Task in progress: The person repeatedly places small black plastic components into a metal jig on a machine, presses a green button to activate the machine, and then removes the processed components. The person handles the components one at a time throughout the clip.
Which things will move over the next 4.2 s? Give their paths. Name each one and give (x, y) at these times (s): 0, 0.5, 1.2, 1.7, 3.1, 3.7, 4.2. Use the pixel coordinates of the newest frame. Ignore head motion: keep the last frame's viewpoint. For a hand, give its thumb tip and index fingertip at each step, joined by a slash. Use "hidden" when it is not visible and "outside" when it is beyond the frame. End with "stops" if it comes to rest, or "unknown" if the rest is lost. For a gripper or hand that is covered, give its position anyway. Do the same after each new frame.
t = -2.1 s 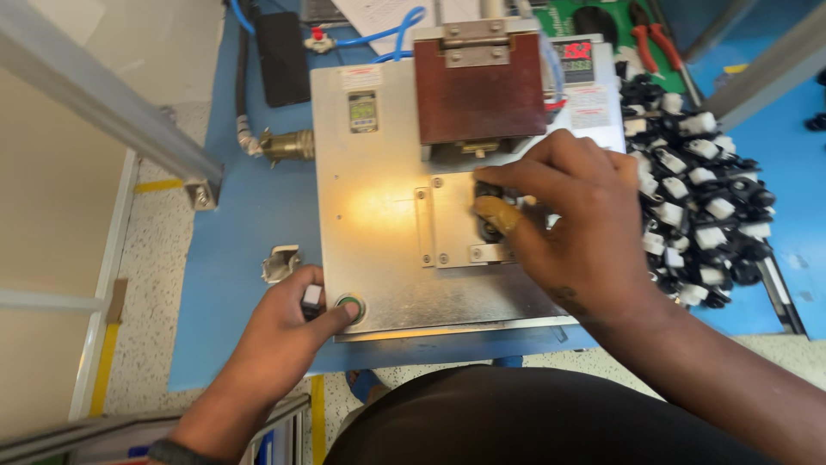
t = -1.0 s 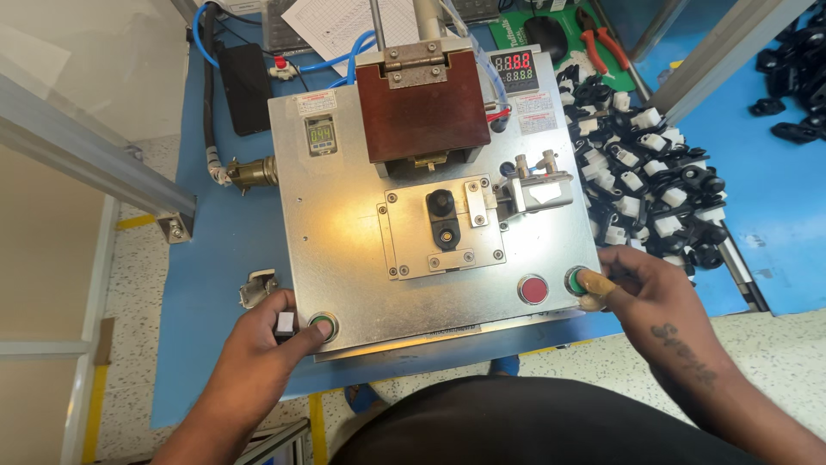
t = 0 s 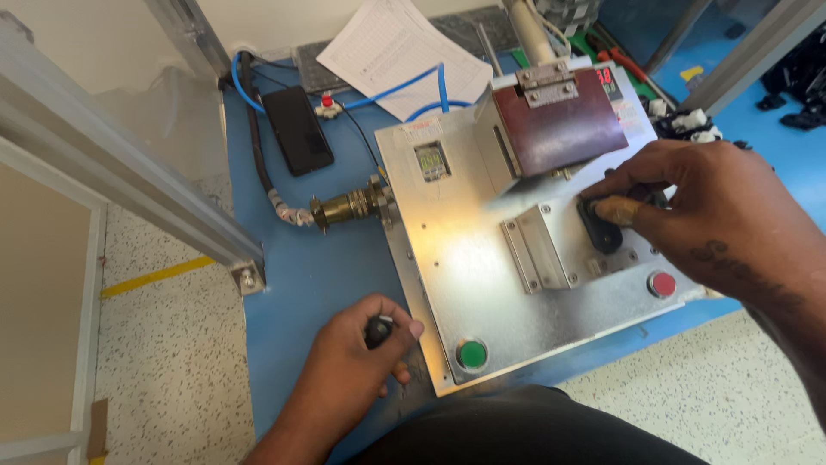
black and white plastic component: (378, 331) (403, 319) (413, 333) (419, 323) (563, 240) (552, 211) (415, 374)
black and white plastic component: (599, 223) (590, 228) (586, 222) (579, 215) (539, 220) (525, 183) (388, 321)
left hand: (425, 324)/(412, 336) (432, 317)/(435, 310) (451, 334)/(445, 323) (475, 344)/(447, 306) (601, 216)/(572, 199) (592, 165)/(568, 164) (398, 308)/(383, 306)
right hand: (606, 213)/(603, 198) (583, 212)/(585, 198) (588, 217)/(581, 190) (698, 254)/(727, 213) (632, 296)/(633, 284) (658, 284)/(654, 272) (673, 213)/(654, 201)

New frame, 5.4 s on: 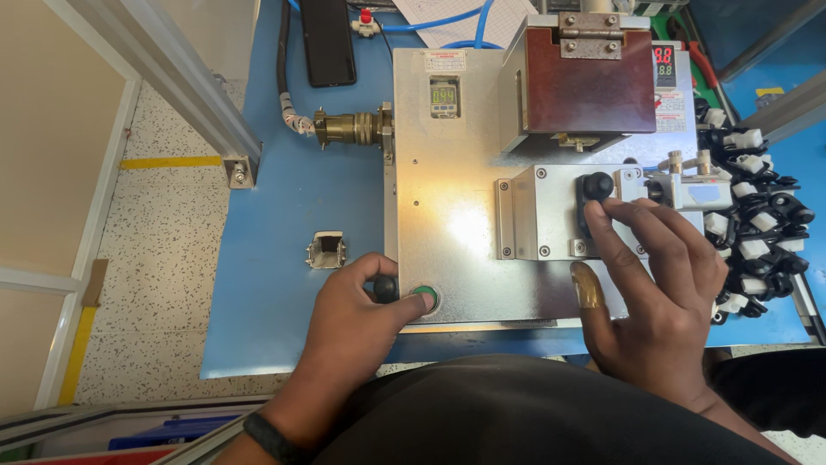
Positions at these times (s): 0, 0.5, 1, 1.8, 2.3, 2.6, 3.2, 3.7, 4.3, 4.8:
black and white plastic component: (383, 288) (384, 286) (385, 285) (385, 283) (386, 286) (386, 282) (369, 319) (353, 308) (367, 293) (382, 282)
black and white plastic component: (594, 203) (579, 201) (550, 201) (553, 198) (559, 203) (559, 203) (581, 197) (584, 200) (599, 207) (595, 203)
left hand: (431, 300)/(412, 291) (431, 300)/(421, 289) (431, 296)/(421, 287) (431, 299)/(415, 290) (430, 298)/(413, 290) (430, 301)/(412, 295) (395, 280)/(402, 283) (367, 267)/(379, 265) (398, 283)/(402, 279) (431, 293)/(417, 293)
right hand: (580, 270)/(588, 210) (591, 269)/(587, 215) (596, 278)/(590, 221) (592, 280)/(596, 222) (684, 302)/(686, 286) (685, 285)/(679, 291) (626, 194)/(627, 159) (605, 187)/(597, 166) (610, 186)/(605, 172) (646, 265)/(675, 203)

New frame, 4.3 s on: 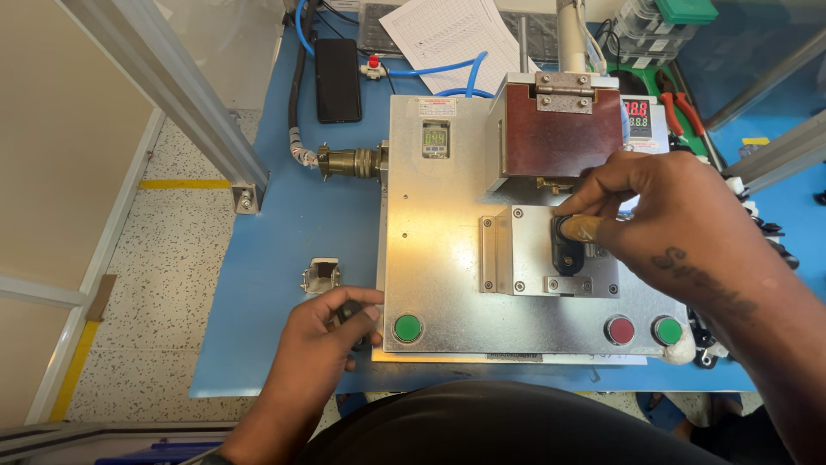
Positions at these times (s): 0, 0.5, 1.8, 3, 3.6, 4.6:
black and white plastic component: (348, 316) (364, 307) (361, 307) (510, 233) (347, 272) (356, 311)
black and white plastic component: (568, 244) (560, 241) (560, 241) (547, 245) (381, 274) hidden
black and white plastic component: hidden hidden hidden (668, 332) (553, 224) (535, 243)
left hand: (378, 308)/(383, 305) (409, 319)/(397, 319) (410, 319)/(384, 323) (562, 245)/(534, 206) (383, 255)/(375, 247) (407, 322)/(380, 313)
right hand: (573, 226)/(570, 213) (605, 301)/(629, 245) (644, 324)/(646, 316) (698, 341)/(693, 319) (566, 246)/(572, 219) (654, 334)/(654, 334)

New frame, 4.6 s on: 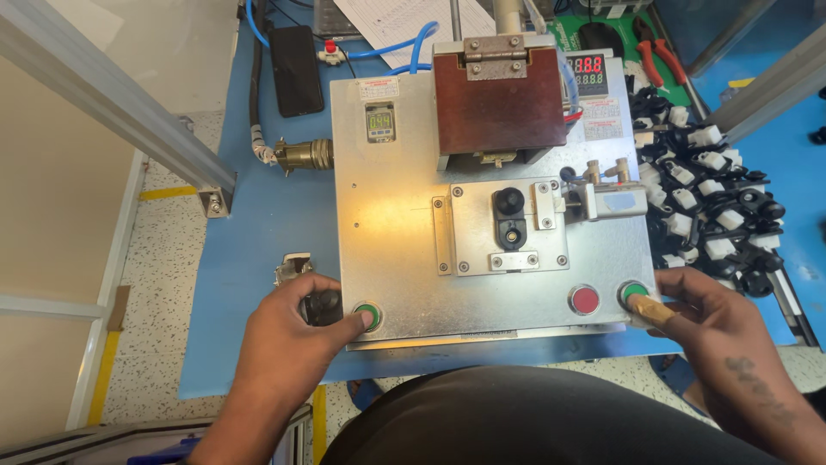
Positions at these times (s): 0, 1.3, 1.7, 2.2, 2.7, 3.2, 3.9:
black and white plastic component: (320, 307) (272, 327) (300, 320) (312, 307) (323, 305) (319, 313) (354, 268)
black and white plastic component: (510, 218) (525, 206) (520, 210) (513, 214) stops
left hand: (372, 313)/(348, 306) (311, 311)/(309, 295) (338, 310)/(339, 302) (363, 303)/(351, 300) (380, 306)/(352, 310) (374, 316)/(354, 316) (400, 251)/(380, 250)
right hand: (637, 300)/(639, 299) (512, 201)/(499, 184) (505, 195)/(495, 181) (507, 198)/(497, 182) (639, 287)/(673, 257) (625, 300)/(652, 305) (598, 188)/(606, 171)

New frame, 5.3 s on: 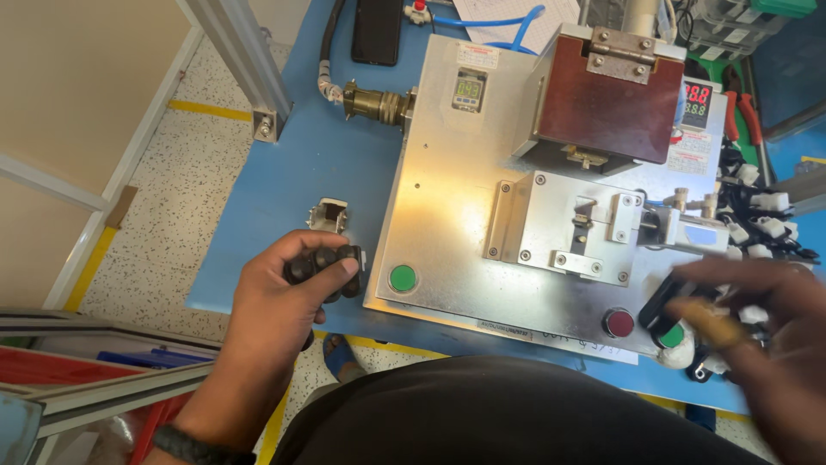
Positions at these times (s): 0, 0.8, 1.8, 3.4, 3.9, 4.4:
black and white plastic component: (310, 267) (355, 255) (361, 255) hidden hidden hidden
black and white plastic component: (666, 305) (579, 217) (589, 218) (586, 216) (598, 220) (610, 225)
left hand: (351, 267)/(346, 252) (405, 276)/(365, 256) (417, 279)/(381, 257) outside unknown
right hand: (671, 313)/(688, 280) (590, 221)/(583, 184) (588, 216)/(586, 179) (594, 200)/(590, 168) unknown

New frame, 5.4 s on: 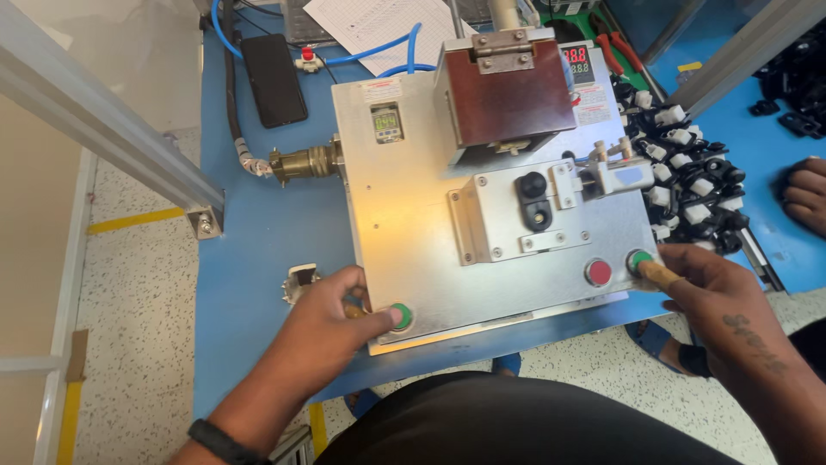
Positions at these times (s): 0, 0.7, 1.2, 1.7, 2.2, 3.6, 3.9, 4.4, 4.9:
black and white plastic component: (533, 201) (533, 201) (521, 198) (406, 201) (355, 316) (354, 323) (354, 311) (355, 302) (352, 295)
black and white plastic component: hidden (705, 232) (710, 230) (557, 199) (539, 202) (548, 187) (546, 189) (539, 194) (541, 197)
left hand: (400, 313)/(391, 299) (436, 248)/(401, 219) (552, 193)/(534, 173) (424, 177)/(400, 172) (357, 295)/(347, 293) (378, 300)/(363, 299) (380, 302)/(372, 298) (380, 294)/(376, 289) (379, 276)/(377, 284)
right hand: (641, 263)/(649, 260) (699, 244)/(710, 220) (723, 233)/(724, 221) (555, 177)/(558, 162) (530, 188)/(530, 173) (546, 217)/(546, 189) (549, 206)/(555, 197) (540, 187)/(545, 184) (542, 204)/(547, 196)

